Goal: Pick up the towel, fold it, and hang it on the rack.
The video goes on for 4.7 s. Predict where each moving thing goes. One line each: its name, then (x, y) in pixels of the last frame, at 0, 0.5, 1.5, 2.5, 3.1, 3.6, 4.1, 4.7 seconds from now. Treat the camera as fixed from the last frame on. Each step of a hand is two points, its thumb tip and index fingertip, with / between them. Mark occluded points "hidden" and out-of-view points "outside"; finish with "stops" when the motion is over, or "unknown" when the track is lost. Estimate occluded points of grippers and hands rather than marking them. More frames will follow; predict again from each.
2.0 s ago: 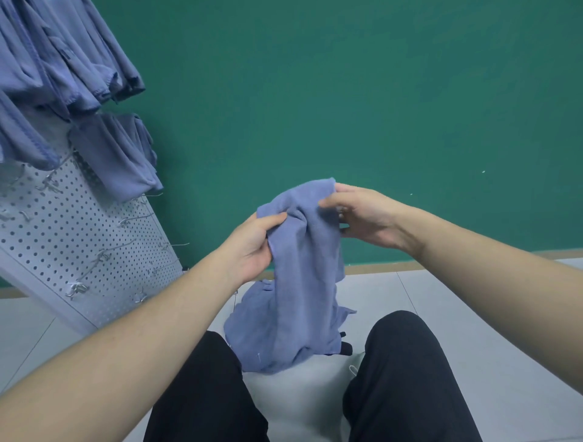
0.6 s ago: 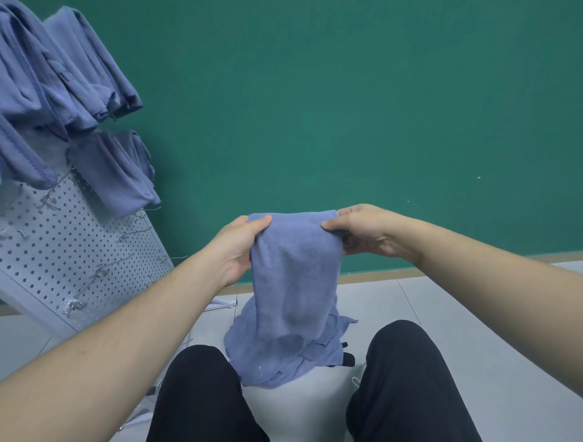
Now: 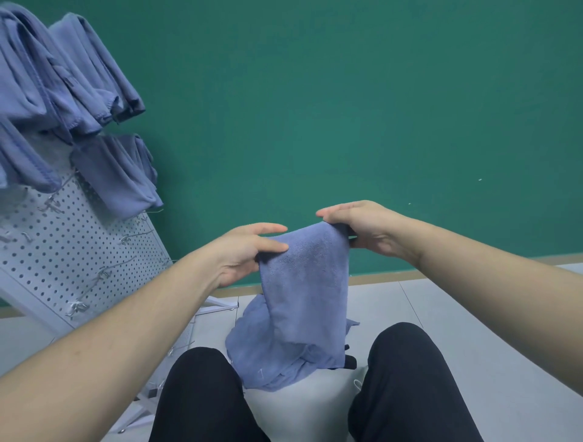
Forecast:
blue towel: (308, 287) (306, 285) (312, 278) (310, 291) (299, 274) (302, 280) (302, 272) (282, 262)
left hand: (287, 250)/(290, 233) (281, 249)/(286, 244) (279, 209)/(275, 217) (289, 228)/(288, 224) (290, 219)/(299, 216) (303, 218)/(292, 221) (271, 196)/(293, 209) (217, 219)/(243, 216)
right hand: (325, 220)/(315, 217) (330, 250)/(324, 240) (307, 205)/(322, 211) (304, 229)/(319, 231) (293, 228)/(305, 233) (310, 245)/(282, 229) (287, 247)/(298, 247) (278, 268)/(298, 267)

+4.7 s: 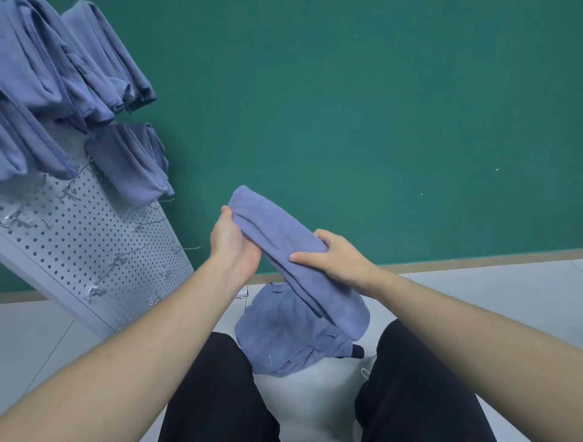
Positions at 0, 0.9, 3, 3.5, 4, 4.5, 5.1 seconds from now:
blue towel: (291, 251) (265, 270) (111, 176) (112, 178) (115, 187) (116, 192) (100, 187)
left hand: (228, 207)/(254, 204) (257, 241)/(253, 212) unknown
right hand: (288, 256)/(308, 256) (239, 267)/(248, 240) (67, 140)/(71, 150) (103, 139)/(96, 143) (105, 150)/(108, 167) (79, 168)/(97, 172) (117, 196)/(130, 194)

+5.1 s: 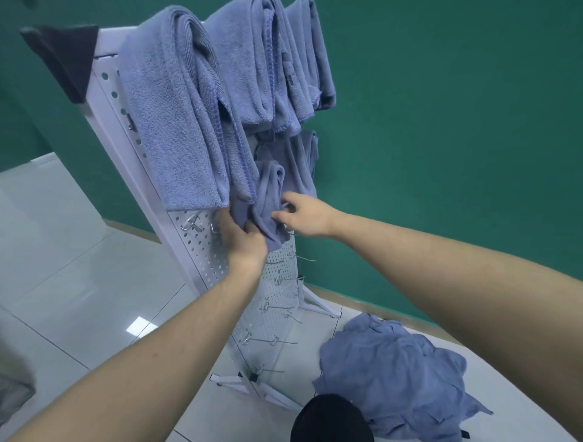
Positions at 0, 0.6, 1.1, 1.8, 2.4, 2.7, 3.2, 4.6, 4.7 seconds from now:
blue towel with logo: hidden hidden hidden (414, 365) (407, 365) (416, 367) (456, 362) (456, 378) (468, 391)
left hand: (246, 224)/(233, 204) (291, 268)/(282, 267) (415, 320)/(410, 310) (406, 358)/(401, 351) (401, 371)/(396, 358) (419, 358)/(421, 344) (458, 347)/(461, 314) (462, 346)/(459, 317) (489, 372)/(478, 327)
right hand: (275, 213)/(288, 214) (343, 262)/(338, 260) (476, 327)/(470, 324) (439, 374)/(438, 363) (421, 364)/(431, 368) (427, 341)/(438, 348) (459, 313)/(454, 319) (464, 345)/(456, 339) (459, 349)/(449, 341)

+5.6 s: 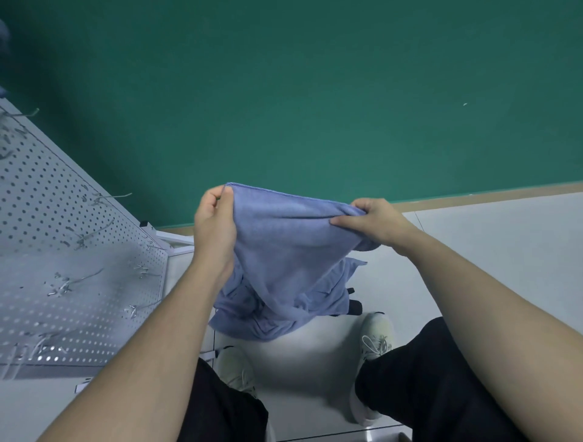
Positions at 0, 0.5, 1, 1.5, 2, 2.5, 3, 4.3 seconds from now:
blue towel with logo: (287, 242) (289, 249) (288, 249) (294, 250) (292, 251) (296, 256) (301, 257) (295, 238)
left hand: (227, 188)/(237, 192) (218, 201)/(223, 201) (242, 196)/(245, 201) (288, 203)/(284, 205) (288, 207)/(285, 210) (298, 211)/(299, 214) (313, 219)/(301, 212) (265, 198)/(261, 204)
right hand: (330, 220)/(349, 224) (352, 205)/(353, 207) (330, 199)/(332, 199) (313, 213)/(305, 200) (307, 218)/(317, 215) (308, 208)/(306, 209) (306, 206)/(310, 210) (326, 203)/(343, 204)

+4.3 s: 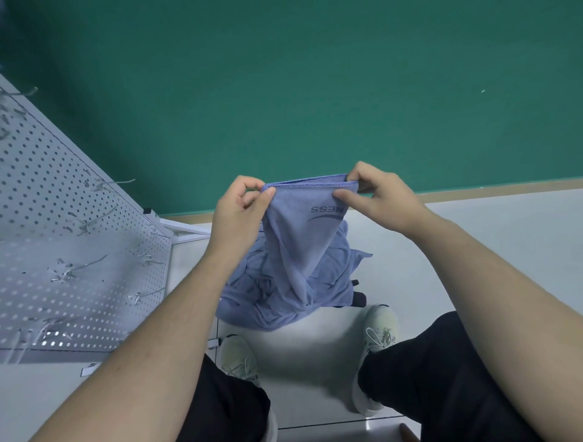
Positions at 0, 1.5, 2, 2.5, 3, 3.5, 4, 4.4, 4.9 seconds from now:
blue towel with logo: (303, 228) (406, 141) (331, 79) (489, 245) (419, 284) (487, 345) (408, 324) (496, 303) (414, 318)

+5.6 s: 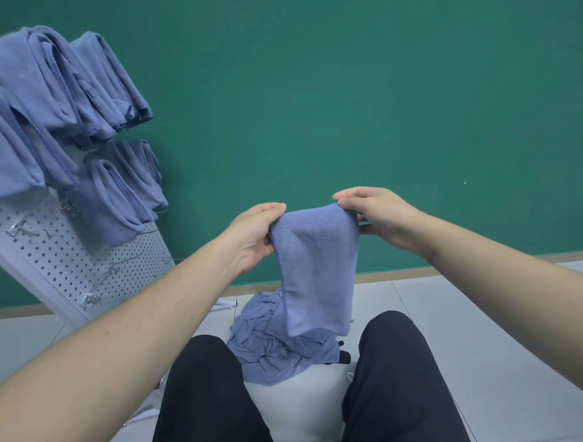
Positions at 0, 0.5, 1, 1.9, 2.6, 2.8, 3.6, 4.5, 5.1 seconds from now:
blue towel with logo: (316, 269) (319, 276) (316, 277) (320, 253) (307, 261) (309, 267) (303, 265) (304, 263) (288, 261)
left hand: (287, 208)/(285, 208) (300, 228)/(302, 221) (292, 250)/(303, 237) (281, 197)/(284, 208) (290, 213)/(281, 219) (300, 220)/(293, 220) (291, 211)/(295, 211) (275, 205)/(287, 205) (235, 220)/(249, 215)
right hand: (338, 204)/(332, 201) (357, 214)/(336, 224) (347, 249)/(340, 242) (343, 187)/(347, 208) (305, 224)/(320, 215) (311, 213)/(328, 221) (309, 223)/(295, 214) (297, 243)/(307, 237) (296, 282)/(314, 266)

